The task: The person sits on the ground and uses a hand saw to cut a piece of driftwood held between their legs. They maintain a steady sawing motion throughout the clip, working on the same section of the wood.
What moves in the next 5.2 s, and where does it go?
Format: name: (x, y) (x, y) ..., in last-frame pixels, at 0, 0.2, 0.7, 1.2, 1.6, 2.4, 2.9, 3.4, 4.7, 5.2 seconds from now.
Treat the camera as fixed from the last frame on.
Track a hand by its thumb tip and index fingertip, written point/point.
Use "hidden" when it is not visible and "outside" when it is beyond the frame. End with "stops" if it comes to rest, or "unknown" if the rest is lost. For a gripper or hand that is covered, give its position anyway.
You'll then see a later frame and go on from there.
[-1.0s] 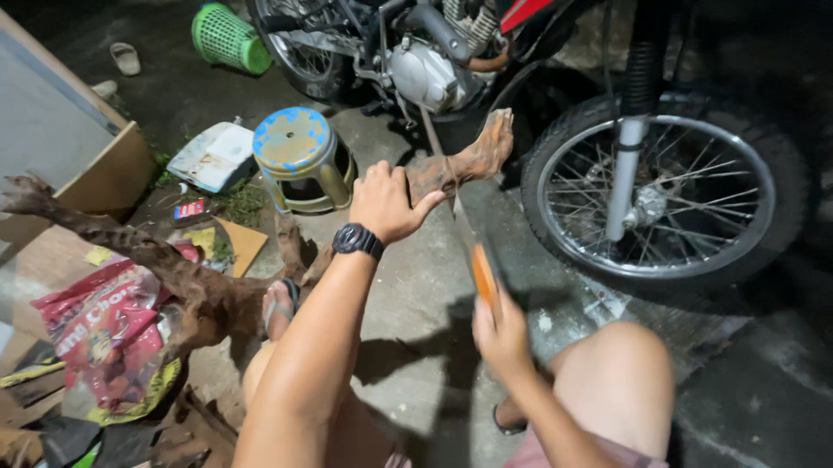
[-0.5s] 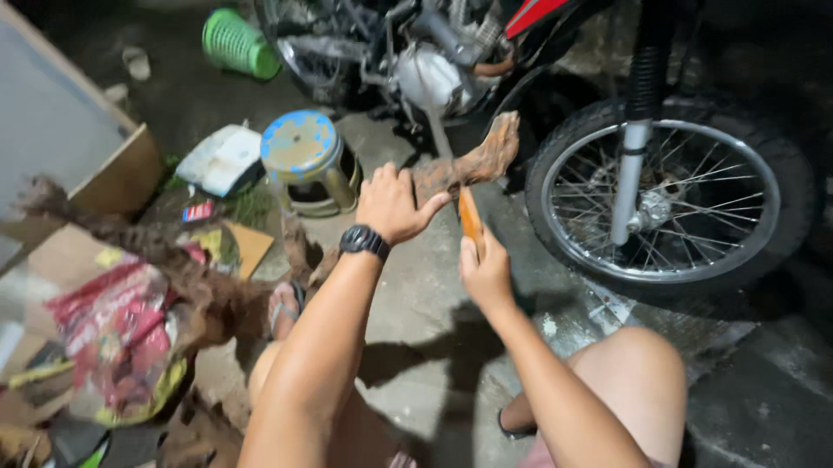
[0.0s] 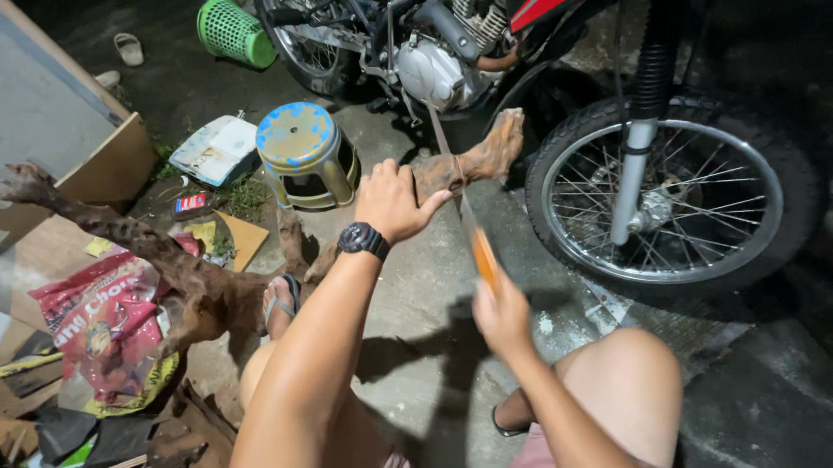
hand saw with orange handle: (472, 234) (473, 234) (471, 212) (483, 257) (507, 319) (496, 294) (507, 334) (486, 283) (478, 273) (482, 344)
large branching driftwood: (294, 283) (297, 282) (300, 284) (298, 286) (299, 283) (300, 286) (298, 282) (299, 284) (290, 298) (289, 327)
left hand: (452, 202)/(409, 189) (452, 206)/(410, 194) (453, 202)/(409, 190) (452, 204)/(410, 194) (455, 206)/(413, 193) (452, 204)/(410, 192) (451, 205)/(408, 194) (452, 208)/(411, 192) (402, 176)/(404, 171) (369, 255)/(356, 247)
right hand: (487, 298)/(487, 283) (484, 299)/(483, 281) (479, 276)/(477, 287) (497, 319)/(493, 327) (527, 395)/(524, 385) (510, 361)/(509, 360) (525, 403)/(518, 407) (498, 344)/(495, 363) (486, 319)/(483, 313) (492, 404)/(503, 365)

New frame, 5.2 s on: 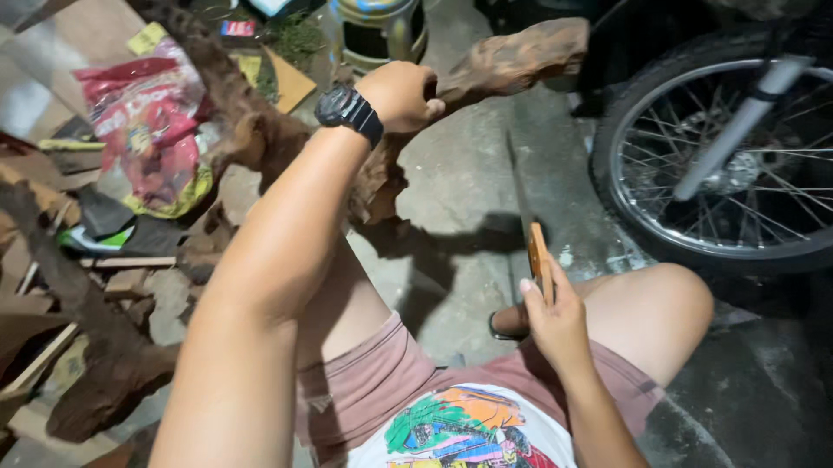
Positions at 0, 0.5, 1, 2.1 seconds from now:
hand saw with orange handle: (534, 231) (476, 238) (460, 237) (441, 234)
large branching driftwood: (345, 162) (340, 166) (349, 172) (354, 180)
left hand: (447, 108)/(432, 98) (394, 194)/(387, 169) (400, 260)/(393, 239) (416, 223)/(412, 217)
right hand: (527, 286)/(546, 257) (491, 278)/(496, 252) (467, 275)/(470, 243) (459, 275)/(452, 248)

